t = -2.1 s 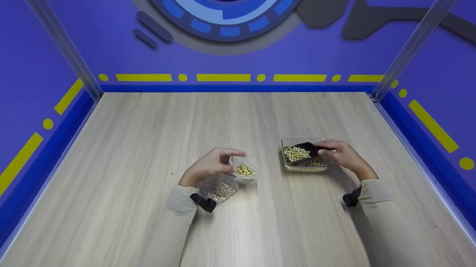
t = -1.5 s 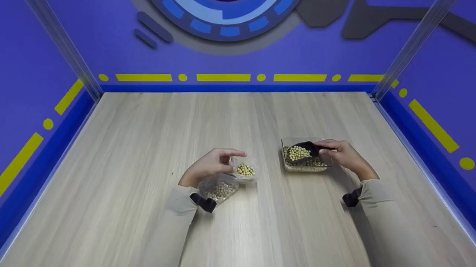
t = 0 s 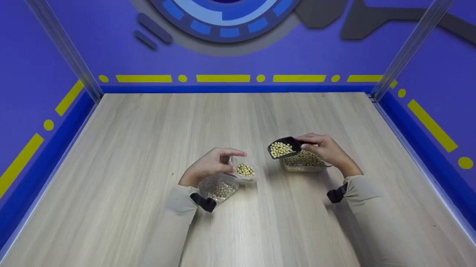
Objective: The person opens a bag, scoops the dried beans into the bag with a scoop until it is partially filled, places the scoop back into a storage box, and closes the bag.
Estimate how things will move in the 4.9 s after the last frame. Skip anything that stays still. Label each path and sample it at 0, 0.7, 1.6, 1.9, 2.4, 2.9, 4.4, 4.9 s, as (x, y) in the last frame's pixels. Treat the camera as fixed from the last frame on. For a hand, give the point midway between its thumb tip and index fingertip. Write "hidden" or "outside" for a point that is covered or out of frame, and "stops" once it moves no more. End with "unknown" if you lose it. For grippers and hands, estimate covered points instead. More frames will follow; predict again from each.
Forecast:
black plastic scoop: (287, 147) (269, 155) (260, 157) (259, 157) (258, 157) (258, 157) (263, 149) (264, 146)
left hand: (243, 166) (242, 165) (241, 164) (242, 164) (241, 164) (241, 164) (240, 160) (239, 155)
right hand: (300, 146) (282, 152) (273, 153) (272, 153) (271, 153) (272, 153) (275, 147) (277, 142)

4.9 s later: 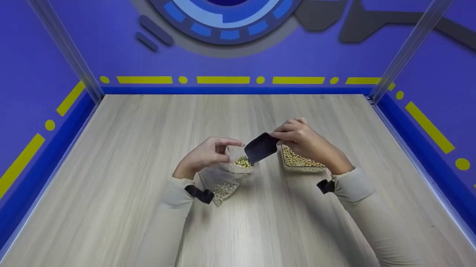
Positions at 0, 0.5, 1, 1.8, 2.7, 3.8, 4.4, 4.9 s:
black plastic scoop: (263, 146) (267, 143) (290, 138) (318, 141) (322, 151) (316, 154) (308, 154) (301, 155)
right hand: (277, 143) (283, 141) (304, 136) (327, 139) (332, 145) (326, 152) (321, 153) (312, 155)

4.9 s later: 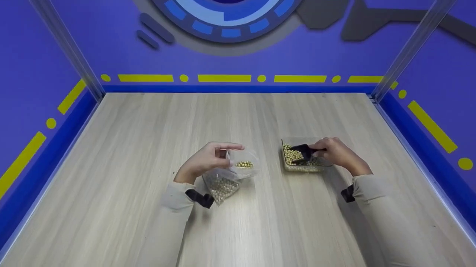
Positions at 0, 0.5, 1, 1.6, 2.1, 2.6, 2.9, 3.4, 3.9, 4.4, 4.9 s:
black plastic scoop: (303, 154) (303, 153) (301, 152) (302, 152) (303, 151) (304, 151) (304, 149) (304, 143) (293, 141) (279, 144) (269, 149)
right hand: (313, 153) (313, 153) (313, 152) (315, 151) (316, 151) (316, 151) (317, 150) (317, 144) (307, 141) (293, 144) (282, 146)

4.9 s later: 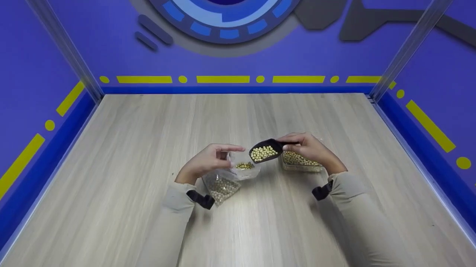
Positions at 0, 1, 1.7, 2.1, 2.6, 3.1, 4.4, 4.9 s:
black plastic scoop: (268, 150) (264, 149) (263, 149) (263, 148) (263, 147) (263, 148) (275, 143) (289, 142)
right hand: (281, 147) (279, 146) (278, 146) (278, 145) (277, 144) (277, 144) (290, 142) (304, 141)

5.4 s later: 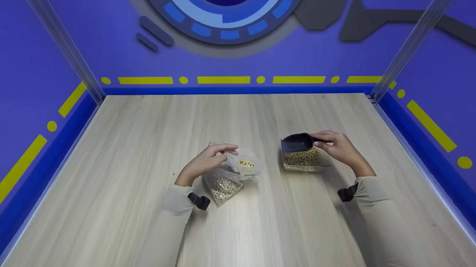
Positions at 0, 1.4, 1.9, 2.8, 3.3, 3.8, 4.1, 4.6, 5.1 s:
clear zip bag of beans: (231, 177) (231, 177) (231, 177) (230, 177) (230, 178) (230, 178) (236, 174) (245, 169) (252, 165)
right hand: (314, 142) (314, 152) (312, 146) (274, 163) (265, 173) (265, 168) (268, 161) (274, 151) (281, 148)

